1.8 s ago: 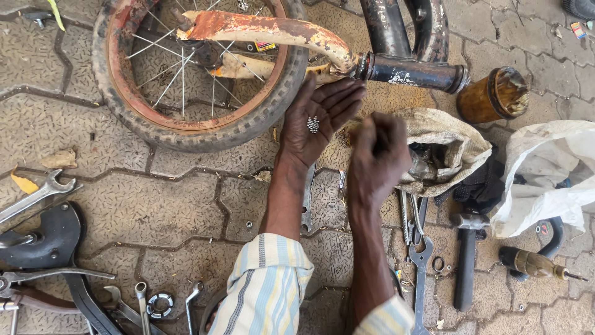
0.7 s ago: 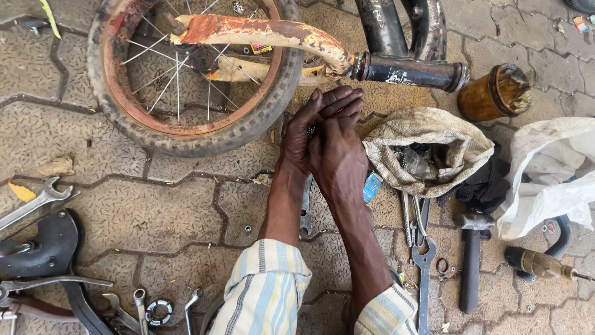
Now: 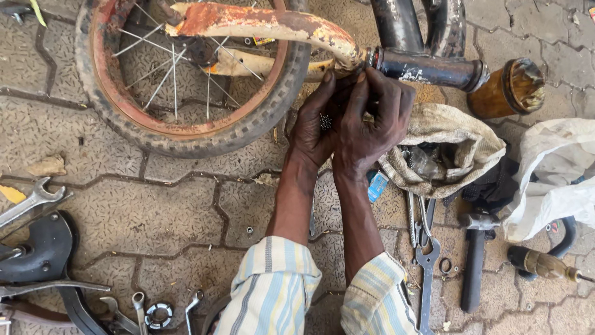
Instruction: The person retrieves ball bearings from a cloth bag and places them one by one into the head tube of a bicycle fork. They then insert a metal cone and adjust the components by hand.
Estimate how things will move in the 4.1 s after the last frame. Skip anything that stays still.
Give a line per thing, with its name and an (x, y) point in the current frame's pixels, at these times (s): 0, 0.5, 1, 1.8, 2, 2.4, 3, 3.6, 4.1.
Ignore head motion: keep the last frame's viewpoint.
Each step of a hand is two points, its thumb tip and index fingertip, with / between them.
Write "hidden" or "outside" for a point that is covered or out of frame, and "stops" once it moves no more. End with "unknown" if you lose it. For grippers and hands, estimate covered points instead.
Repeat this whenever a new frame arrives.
bunch of small steel ball bearings: (325, 121) (326, 121) (323, 118) (317, 123) (318, 124) (305, 128) (302, 134) (311, 131) (313, 126)
left hand: (328, 76)/(357, 72) (328, 75)/(357, 71) (320, 72)/(361, 74) (322, 77)/(354, 76) (321, 74)/(353, 75) (306, 76)/(334, 71) (303, 85)/(325, 80) (305, 83)/(350, 80) (317, 76)/(350, 74)
right hand: (362, 80)/(369, 73) (362, 80)/(364, 78) (329, 124)/(335, 107) (326, 122)/(327, 114) (360, 101)/(362, 93) (368, 82)/(367, 75) (363, 77)/(371, 69) (315, 138)/(317, 121) (322, 131)/(322, 122)

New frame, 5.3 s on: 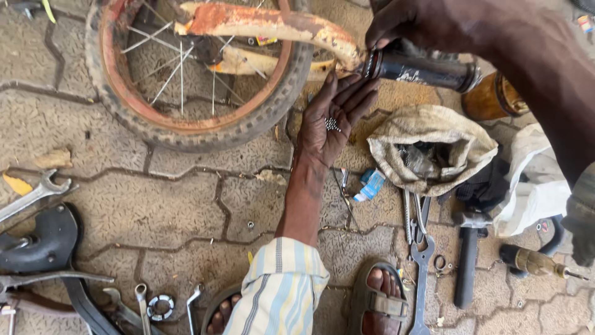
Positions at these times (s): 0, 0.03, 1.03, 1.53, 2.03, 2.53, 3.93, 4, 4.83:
bunch of small steel ball bearings: (332, 124) (331, 124) (320, 122) (320, 123) (339, 117) stops
thin metal spoke: (345, 198) (345, 198) (345, 198) (376, 186) (411, 173) hidden hidden hidden hidden
left hand: (329, 78)/(357, 74) (329, 77)/(357, 74) (319, 70)/(351, 72) (320, 67)/(351, 67) (327, 60)/(362, 60) (328, 60)/(363, 61) (329, 60)/(363, 61) (329, 60)/(363, 62) (329, 63)/(357, 61)
right hand: (393, 30)/(376, 37) (392, 30)/(374, 37) (374, 142)/(371, 136) (351, 160)/(355, 156) (395, 76)/(393, 62) (382, 71)/(383, 56) (370, 78)/(376, 72) (371, 76)/(375, 72) (368, 75)/(373, 69)

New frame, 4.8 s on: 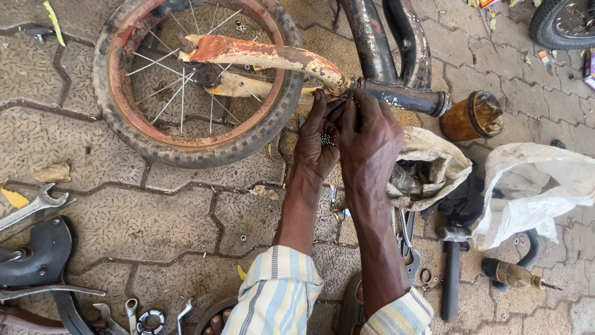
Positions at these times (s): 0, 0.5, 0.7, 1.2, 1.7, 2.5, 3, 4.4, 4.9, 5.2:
bunch of small steel ball bearings: (326, 140) (325, 139) (325, 138) (326, 139) (318, 141) (306, 140) (305, 139) (305, 143) (303, 142) (291, 149)
thin metal spoke: hidden hidden hidden hidden (322, 193) (338, 118) (340, 112) hidden hidden hidden
left hand: (317, 90)/(343, 88) (317, 90)/(344, 87) (317, 90)/(342, 87) (317, 89)/(342, 89) (316, 91)/(346, 94) (313, 91)/(339, 95) (315, 91)/(340, 94) (304, 92)/(345, 102) (303, 92)/(335, 97) (296, 100)/(323, 100)
right hand: (352, 101)/(356, 95) (353, 100)/(357, 95) (353, 98)/(356, 93) (351, 108)/(358, 102) (348, 136)/(352, 126) (336, 129)/(335, 121) (337, 125)/(336, 115) (311, 145)/(313, 136) (320, 137)/(326, 125) (347, 105)/(348, 102)

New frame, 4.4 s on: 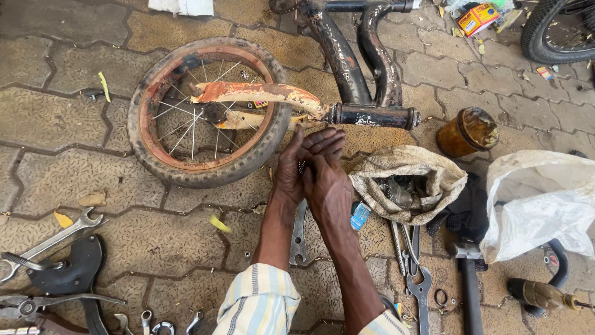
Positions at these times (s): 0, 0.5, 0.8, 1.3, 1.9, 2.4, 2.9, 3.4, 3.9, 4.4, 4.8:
bunch of small steel ball bearings: (301, 167) (299, 166) (288, 172) (285, 179) stops
left hand: (295, 122)/(334, 128) (294, 122)/(324, 125) (289, 130)/(314, 128) (282, 138)/(305, 135) (285, 138)/(301, 137) (286, 138)/(308, 136) (286, 139)/(306, 138) (288, 138)/(308, 139) stops
right hand: (308, 169)/(310, 161) (314, 160)/(317, 149) (334, 130)/(335, 128) (337, 126)/(335, 122) (336, 125)/(333, 122) (332, 129)/(331, 125) (336, 125)/(333, 121) stops

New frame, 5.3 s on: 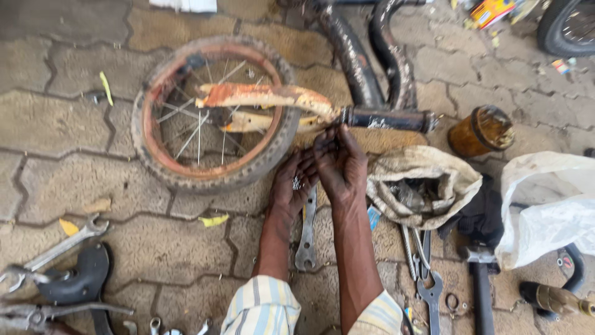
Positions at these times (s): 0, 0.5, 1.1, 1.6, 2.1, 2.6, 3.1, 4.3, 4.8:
bunch of small steel ball bearings: (297, 183) (304, 176) (303, 173) (302, 169) (305, 170) (302, 174) (303, 173) (321, 179) (345, 182)
left hand: (299, 140)/(318, 138) (295, 133)/(329, 127) (310, 131)/(338, 122) (305, 127)/(323, 118) (311, 129)/(326, 117) (312, 131)/(327, 121) (303, 133)/(325, 124) (305, 133)/(330, 121) (322, 143)/(347, 129)
right hand: (346, 122)/(340, 120) (310, 178)/(310, 166) (314, 175)/(311, 163) (341, 127)/(342, 125) (344, 122)/(344, 122) (340, 129)/(342, 124) (310, 165)/(314, 152) (345, 90)/(344, 92) (403, 69)/(401, 70)

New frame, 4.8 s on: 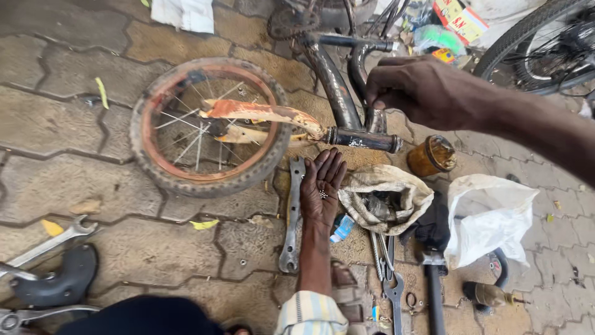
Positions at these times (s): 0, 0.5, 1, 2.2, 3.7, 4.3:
bunch of small steel ball bearings: (323, 194) (314, 190) (315, 187) (275, 203) (272, 208) (270, 207)
left hand: (305, 159)/(325, 148) (303, 170)/(314, 161) (298, 175)/(312, 166) (255, 171)/(279, 159) (264, 176)/(280, 168) (260, 175)/(277, 168)
right hand: (376, 103)/(374, 104) (333, 127)/(330, 123) (338, 130)/(335, 130) (326, 126)/(317, 120) (321, 132)/(316, 128) (319, 139)/(314, 134)

